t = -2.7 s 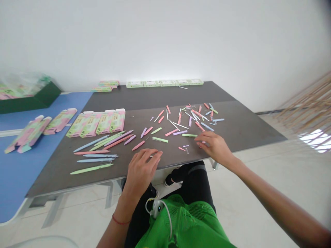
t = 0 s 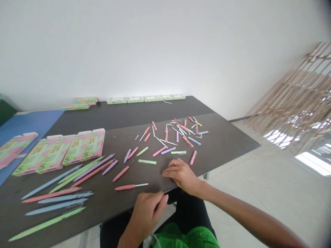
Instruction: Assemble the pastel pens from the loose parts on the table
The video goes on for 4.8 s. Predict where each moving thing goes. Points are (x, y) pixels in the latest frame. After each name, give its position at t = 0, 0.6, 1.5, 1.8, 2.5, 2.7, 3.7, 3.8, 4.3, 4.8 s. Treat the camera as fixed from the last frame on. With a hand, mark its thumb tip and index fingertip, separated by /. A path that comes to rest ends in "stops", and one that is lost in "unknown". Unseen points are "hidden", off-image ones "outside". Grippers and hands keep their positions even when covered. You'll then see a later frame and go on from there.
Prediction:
small pink pen plunger: hidden hidden hidden hidden hidden (180, 127) (148, 209) (147, 210) (149, 205) (164, 207)
small metal spring: (178, 172) (178, 172) (178, 172) (178, 172) (178, 172) (178, 172) (178, 172) (178, 172) (178, 170) (169, 204)
left hand: (165, 195)/(159, 210) (165, 196)/(158, 211) (164, 195)/(158, 211) (164, 196)/(158, 211) (165, 195)/(158, 211) (164, 191)/(160, 208) (148, 210)/(148, 222) (147, 211)/(150, 214) (149, 208)/(153, 203) (162, 213)/(169, 203)
right hand: (166, 174)/(162, 177) (192, 133)/(193, 127) (191, 130)/(191, 129) (189, 125)/(186, 124) (185, 123)/(186, 121) (179, 130)/(180, 131) (184, 160)/(179, 159) (185, 160)/(181, 160) (180, 170)/(179, 173) (172, 206)/(173, 209)

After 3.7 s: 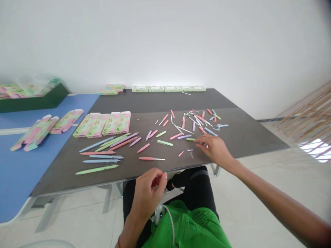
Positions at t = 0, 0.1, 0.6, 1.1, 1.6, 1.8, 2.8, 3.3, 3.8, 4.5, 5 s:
pink pen upper barrel: (172, 114) (172, 114) (172, 114) (172, 114) (172, 114) (172, 114) (172, 114) (172, 114) (172, 115) (180, 131) (184, 132)
small pink pen plunger: (164, 174) (163, 175) (166, 170) (180, 170) (179, 170) (181, 171) (170, 193) (174, 192) (166, 191) (162, 172) (170, 175)
small metal spring: (191, 155) (191, 155) (191, 154) (184, 170) (183, 170) (182, 173) (175, 193) (179, 194) (170, 192) (166, 172) (174, 175)
left hand: (164, 175)/(164, 183) (164, 176)/(165, 179) (166, 172)/(169, 170) (178, 173)/(184, 169) (182, 173)/(184, 165) (180, 173)/(184, 172) (170, 192)/(173, 195) (173, 193)/(176, 195) (166, 191)/(168, 194) (162, 174)/(163, 176) (169, 178)/(170, 178)
right hand: (197, 145)/(193, 144) (198, 146)/(195, 145) (193, 153)/(192, 156) (187, 170)/(187, 174) (184, 170)/(183, 170) (182, 171)/(182, 171) (195, 133)/(192, 132) (179, 118)/(179, 116) (168, 111)/(171, 109) (177, 134)/(179, 130) (185, 137)/(181, 134)

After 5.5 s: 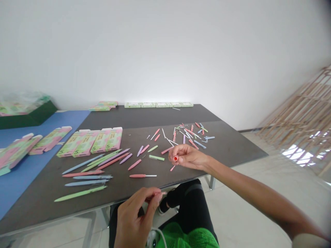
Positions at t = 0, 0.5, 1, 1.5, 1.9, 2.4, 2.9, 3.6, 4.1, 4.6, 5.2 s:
pink pen upper barrel: (175, 158) (164, 144) (165, 146) stops
pink pen upper barrel: (193, 144) (193, 144) (193, 144) (193, 144) (193, 144) (194, 144) (193, 147) (185, 150) (184, 159) (184, 163) (187, 159)
small pink pen plunger: (160, 194) (162, 195) (161, 195) (162, 199) (166, 210) (175, 211) (173, 202) (170, 191) (167, 187) (166, 184) (166, 184)
small metal spring: (164, 194) (166, 194) (165, 194) (166, 199) (171, 211) (181, 212) (177, 202) (174, 191) (170, 187) (170, 183) (170, 184)
left hand: (159, 196)/(161, 196) (161, 197)/(162, 197) (159, 197)/(161, 196) (160, 200)/(163, 203) (164, 209)/(168, 215) (174, 210)/(177, 215) (170, 203)/(174, 205) (167, 194)/(170, 195) (164, 190)/(167, 191) (163, 187)/(165, 187) (163, 186)/(164, 185)
right hand: (180, 164)/(176, 158) (163, 145)/(162, 145) (165, 141)/(166, 141) (187, 135)/(184, 134) (203, 139)/(200, 136) (196, 146)/(197, 147) (192, 147)/(191, 147) (188, 157)/(185, 151) (191, 157)/(186, 154) (190, 158)/(188, 167) (190, 150)/(191, 162)

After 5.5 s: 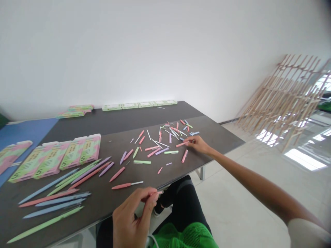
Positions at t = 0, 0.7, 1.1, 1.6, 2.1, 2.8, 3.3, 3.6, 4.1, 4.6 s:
pink pen upper barrel: (176, 130) (176, 130) (175, 130) (178, 145) (174, 149) (165, 162) (163, 166) (162, 167) (159, 170) (158, 172)
small pink pen plunger: (156, 193) (161, 190) (159, 189) (163, 194) (162, 197) (160, 169) (157, 170) hidden hidden hidden
left hand: (155, 194)/(157, 195) (158, 192)/(160, 193) (156, 190)/(160, 192) (159, 196)/(164, 197) (159, 198)/(163, 201) (156, 174)/(159, 171) (156, 172)/(159, 169) (159, 173)/(161, 168) (161, 173)/(162, 168) (161, 174)/(163, 171)
right hand: (184, 142)/(184, 144) (177, 130)/(178, 132) (179, 131)/(178, 132) (177, 146)/(177, 145) (172, 150)/(173, 148) (170, 159)/(168, 159) (169, 163)/(166, 163) (167, 164)/(164, 165) (162, 167)/(161, 166) (160, 168)/(160, 168)

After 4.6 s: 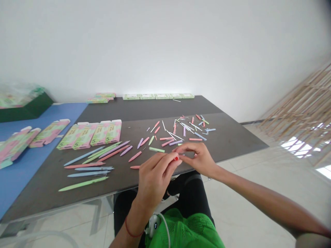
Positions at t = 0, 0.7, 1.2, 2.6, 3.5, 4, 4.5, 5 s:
pink pen upper barrel: (176, 157) (174, 152) (176, 150) (173, 147) (172, 149) (171, 150) (180, 147) (173, 160)
left hand: (178, 161)/(180, 158) (172, 158)/(173, 156) (172, 158)/(171, 156) (170, 159)/(170, 157) (168, 160)/(168, 157) (170, 159)/(170, 158) (166, 159)/(168, 159) (170, 166)/(171, 157)
right hand: (176, 156)/(176, 156) (180, 152)/(180, 149) (182, 144)/(182, 137) (180, 139)/(178, 135) (179, 138)/(175, 136) (177, 140)/(174, 140) (179, 149)/(173, 148) (168, 164)/(168, 163)

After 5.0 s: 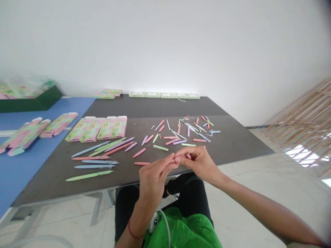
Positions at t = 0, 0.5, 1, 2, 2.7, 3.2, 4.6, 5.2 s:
pink pen front section with white refill: (143, 163) (143, 163) (143, 163) (143, 163) hidden hidden (156, 158) (160, 161)
pink pen upper barrel: (178, 158) (179, 153) (178, 163) (176, 163) (174, 163) (171, 161) (178, 157) (173, 159)
left hand: (175, 164)/(177, 155) (167, 166)/(172, 159) (176, 173)/(180, 169) (180, 168)/(178, 159) (177, 166)/(177, 164) (177, 165)/(174, 162) (147, 161)/(150, 159) (153, 164)/(156, 162)
right hand: (173, 162)/(174, 161) (179, 153)/(182, 144) (175, 156)/(176, 148) (172, 157)/(174, 151) (172, 156)/(172, 151) (174, 164)/(172, 149) (175, 158)/(169, 158) (173, 161)/(169, 162)

